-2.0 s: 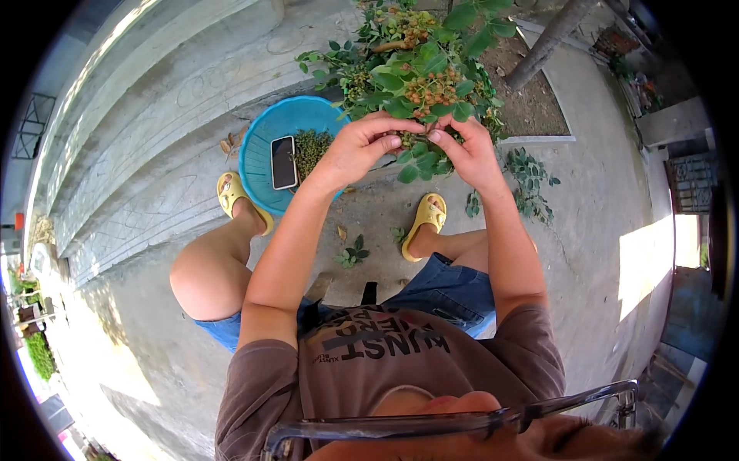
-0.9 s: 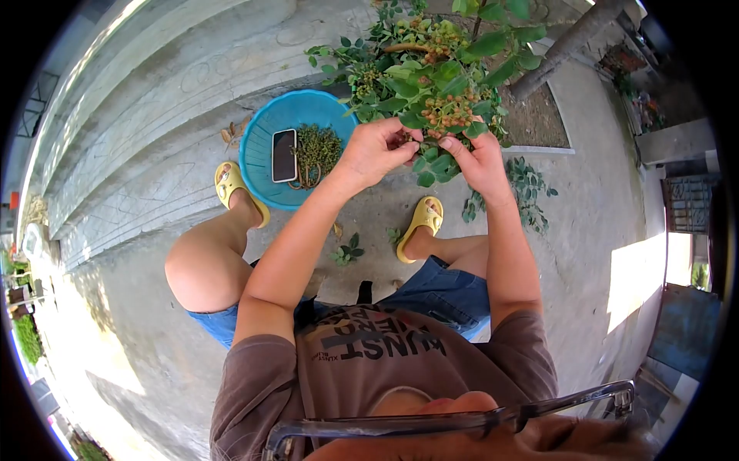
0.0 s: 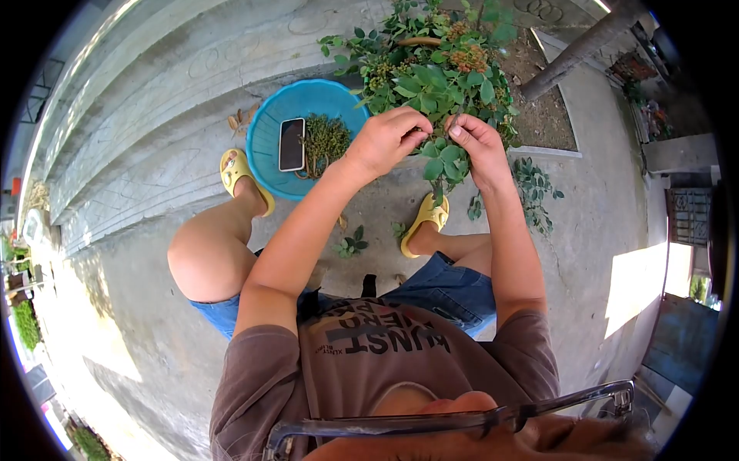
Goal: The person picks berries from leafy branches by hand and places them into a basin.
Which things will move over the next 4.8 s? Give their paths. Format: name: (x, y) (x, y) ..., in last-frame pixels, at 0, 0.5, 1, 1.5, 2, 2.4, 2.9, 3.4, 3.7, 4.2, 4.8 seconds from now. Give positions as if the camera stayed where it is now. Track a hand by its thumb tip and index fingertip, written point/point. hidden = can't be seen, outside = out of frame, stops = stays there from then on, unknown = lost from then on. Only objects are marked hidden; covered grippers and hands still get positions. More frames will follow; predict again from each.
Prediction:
leafy branch with reddish and green berries: (453, 101) (443, 99) (458, 93) (451, 85) (441, 85) (435, 97) (429, 105) (426, 114) (429, 121) (431, 115) (440, 118)
small bunch of berries: (468, 59) (455, 70) (470, 53) (432, 66) (421, 70) (401, 80) (397, 89) (394, 94) (405, 108) (401, 112) (400, 103)
left hand: (422, 135)/(427, 127) (415, 131)/(416, 119) (347, 100)/(344, 92) (384, 78)/(378, 61) (418, 83)/(419, 62) (408, 89)/(410, 79) (405, 98)/(406, 89) (404, 98)/(403, 91) (413, 112)/(412, 101) (410, 117)/(408, 108) (399, 100)/(403, 98)
right hand: (451, 129)/(449, 130) (436, 127)/(439, 129) (456, 120)/(458, 124) (446, 129)/(452, 129) (447, 137)/(453, 134) (445, 146)/(451, 142) (449, 150)/(452, 152) (445, 133)/(451, 120) (431, 134)/(432, 129) (439, 133)/(436, 131) (454, 127)/(451, 121)

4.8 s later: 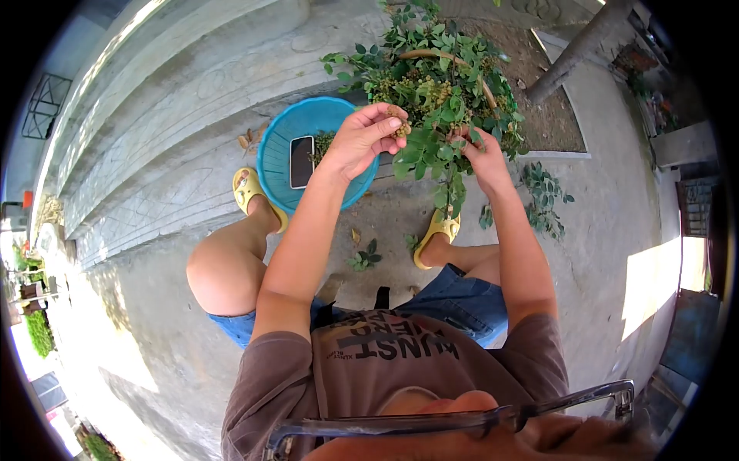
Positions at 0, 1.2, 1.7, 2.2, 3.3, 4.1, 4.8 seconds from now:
leafy branch with reddish and green berries: (441, 133) (445, 133) (446, 133) (447, 134) (462, 132) (454, 136) (451, 138)
small bunch of berries: (398, 122) (410, 109) hidden hidden hidden (431, 105) (412, 105)
left hand: (397, 119)/(402, 117) (428, 111)/(422, 100) (414, 120)/(415, 111) (445, 109)/(432, 110) (434, 170)/(435, 161) (434, 111)/(444, 92) (422, 116)/(430, 102)
right hand: (455, 141)/(452, 135) (450, 145)/(446, 140) (458, 146)/(455, 141) (455, 150)/(452, 144) (470, 144)/(473, 141) (462, 152)/(456, 146) (462, 156)/(459, 151)

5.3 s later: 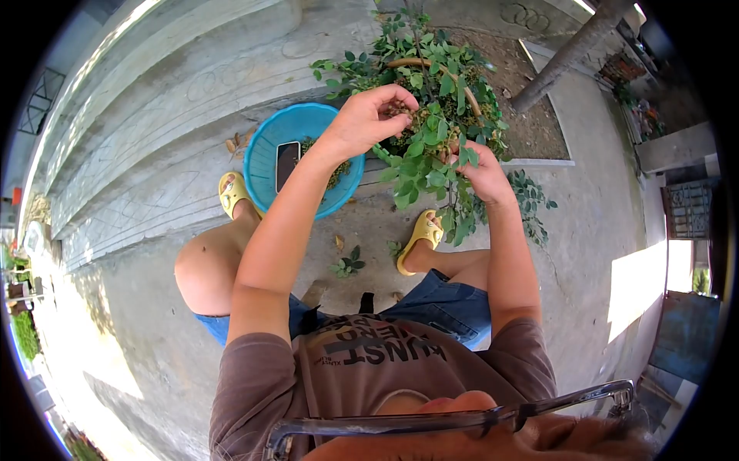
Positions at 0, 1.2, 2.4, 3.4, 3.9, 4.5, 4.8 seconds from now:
small bunch of berries: (396, 111) (386, 115) (389, 120) (386, 118) (387, 121) (386, 122) (379, 119)
left hand: (410, 121)/(414, 109) (404, 123)/(401, 118) (407, 126)/(412, 113) (403, 126)/(401, 121) (406, 127)/(407, 120) (404, 122)/(400, 122) (395, 121)/(394, 120)

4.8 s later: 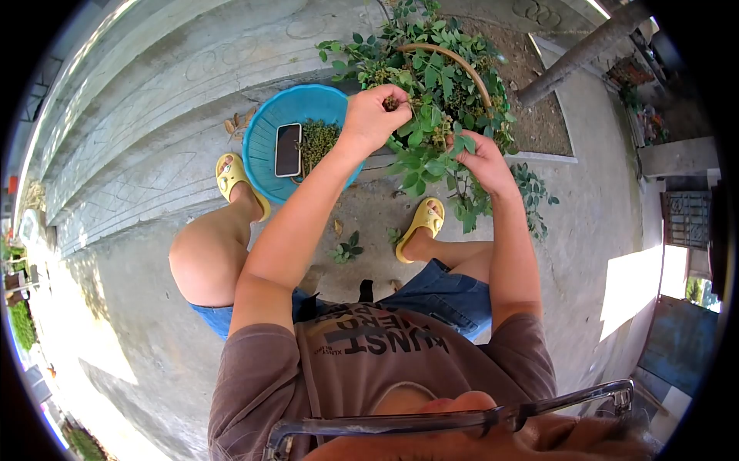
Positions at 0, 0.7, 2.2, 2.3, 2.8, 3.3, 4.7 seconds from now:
leafy branch with reddish and green berries: (436, 133) (430, 135) (458, 132) (460, 133) (464, 133) (454, 123) (446, 114)
small bunch of berries: (390, 104) (384, 106) (399, 133) (399, 134) (386, 131) hidden hidden
left hand: (408, 107)/(406, 105) (398, 112)/(396, 109) (396, 117)/(415, 120) (396, 118)/(416, 122) (382, 113)/(395, 120) (394, 109)/(395, 101) (433, 120)/(426, 115)
right hand: (450, 152)/(446, 145) (447, 153)/(442, 146) (477, 130)/(474, 124) (479, 129)/(476, 123) (486, 127)/(484, 120) (474, 126)/(472, 123) (462, 139)/(466, 132)

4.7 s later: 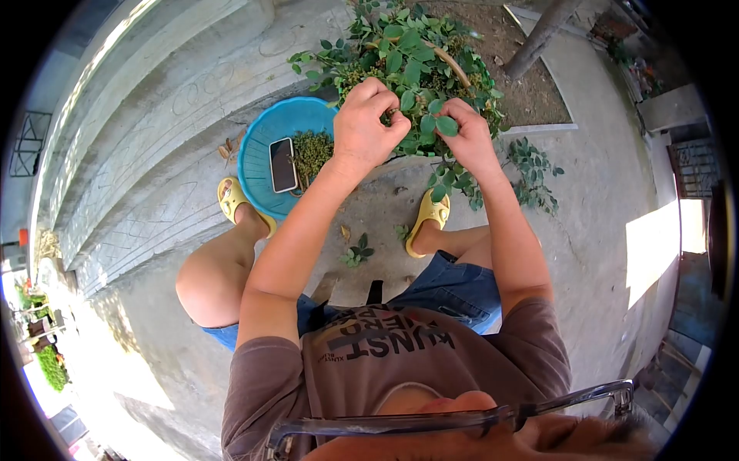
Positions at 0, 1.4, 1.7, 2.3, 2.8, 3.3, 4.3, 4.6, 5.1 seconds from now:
leafy branch with reddish and green berries: (418, 104) (391, 98) (391, 99) (390, 107) (507, 110) (528, 164) stops
left hand: (398, 114)/(390, 109) (398, 119)/(392, 119) (400, 120)/(395, 123) (411, 132)/(410, 131) (428, 124)/(429, 122) (430, 141)/(437, 132) (262, 80)/(273, 80) (260, 59)/(260, 66) (346, 93)/(348, 86)
right hand: (436, 126)/(439, 118) (433, 126)/(437, 122) (433, 126)/(438, 123) (444, 129)/(447, 126) (532, 115)/(534, 112) (571, 144)/(580, 139) (404, 92)/(400, 85) (424, 72)/(421, 65) (407, 98)/(404, 86)

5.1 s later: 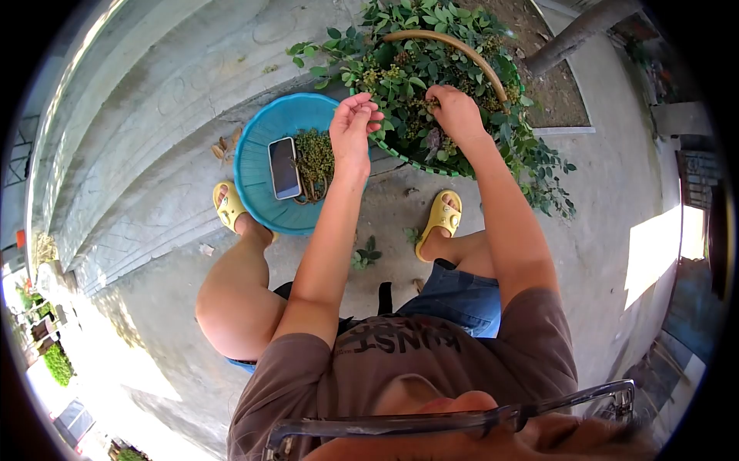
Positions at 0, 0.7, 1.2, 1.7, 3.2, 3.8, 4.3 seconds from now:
leafy branch with green berries: (416, 78) (466, 62) (462, 59) (452, 58) (437, 104) stops
left hand: (364, 105)/(366, 95) (392, 123)/(395, 114) (396, 113)/(400, 107) (461, 169)/(462, 160) (418, 215)/(409, 204) (414, 211)/(404, 201) (415, 210)/(405, 199)
right hand: (434, 109)/(431, 94) (506, 62)/(507, 55) (517, 62)/(518, 57) (518, 64)/(517, 62) (449, 195)/(455, 181) (464, 208)/(461, 198) (468, 198)/(469, 190)

